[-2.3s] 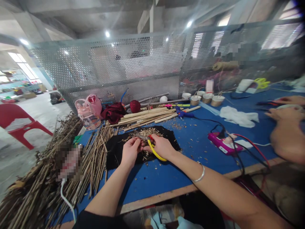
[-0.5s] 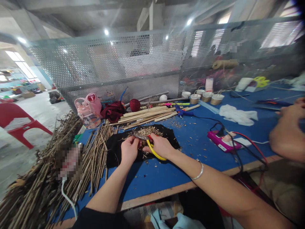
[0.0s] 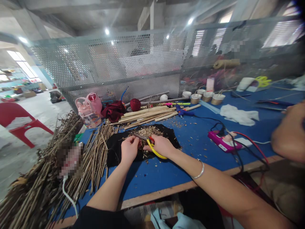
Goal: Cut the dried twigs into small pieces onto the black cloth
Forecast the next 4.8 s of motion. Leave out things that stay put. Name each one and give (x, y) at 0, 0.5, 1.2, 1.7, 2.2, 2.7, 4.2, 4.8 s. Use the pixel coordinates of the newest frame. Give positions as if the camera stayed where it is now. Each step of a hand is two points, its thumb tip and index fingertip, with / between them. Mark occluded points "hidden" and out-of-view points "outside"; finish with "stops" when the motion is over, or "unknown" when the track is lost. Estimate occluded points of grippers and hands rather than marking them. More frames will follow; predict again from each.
yellow and red scissors: (149, 142) (163, 126) (161, 127) (160, 127) (148, 130) (147, 131) (151, 150) (151, 152)
thin dried twig: hidden hidden (101, 138) (98, 134) (147, 158) (147, 160) stops
left hand: (139, 137)/(141, 141) (137, 140)/(138, 136) (106, 142)/(103, 141) (104, 137)/(103, 136) (150, 159)/(149, 159) (151, 152)/(150, 153) (148, 154)/(148, 152) (148, 153)/(146, 154)
right hand: (144, 148)/(152, 143) (157, 127)/(163, 131) (156, 129)/(161, 132) (155, 130)/(161, 132) (142, 138)/(147, 138) (141, 138)/(145, 138) (145, 157)/(155, 152) (145, 163)/(154, 150)

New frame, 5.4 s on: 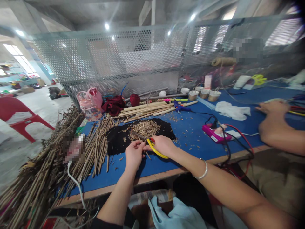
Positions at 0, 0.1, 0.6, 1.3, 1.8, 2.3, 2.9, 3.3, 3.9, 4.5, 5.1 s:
yellow and red scissors: (149, 141) (149, 141) (148, 136) (146, 133) (146, 131) (148, 129) (147, 132) stops
thin dried twig: (145, 148) (145, 148) (144, 142) (143, 136) (142, 136) (144, 132) (141, 134) (140, 134) (141, 137) (140, 134) (141, 134)
left hand: (146, 142)/(144, 142) (145, 141)/(144, 141) (145, 135)/(146, 137) (143, 130)/(144, 135) (142, 130)/(143, 130) (144, 126)/(146, 129) (141, 129)/(143, 133) (140, 129)/(143, 134) (140, 129)/(141, 134) (140, 128)/(140, 129) (141, 127)/(141, 128)
right hand: (144, 148)/(154, 144) (145, 149)/(154, 143) (143, 144)/(150, 136) (141, 141)/(148, 133) (141, 137)/(149, 133) (144, 138)/(149, 127) (141, 140)/(148, 132) (141, 139)/(149, 132) (142, 136)/(150, 133) (142, 139)/(148, 130) (141, 140)/(147, 131)

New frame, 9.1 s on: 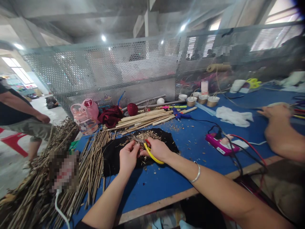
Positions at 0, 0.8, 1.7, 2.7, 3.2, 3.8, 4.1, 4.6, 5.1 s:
left hand: (141, 144)/(141, 142) (139, 142)/(139, 143) (140, 143)/(141, 142) (136, 141)/(138, 141) (141, 143)/(142, 145) (142, 144)/(145, 146) (143, 144)/(145, 146) (141, 145)/(144, 148) (140, 144)/(143, 143)

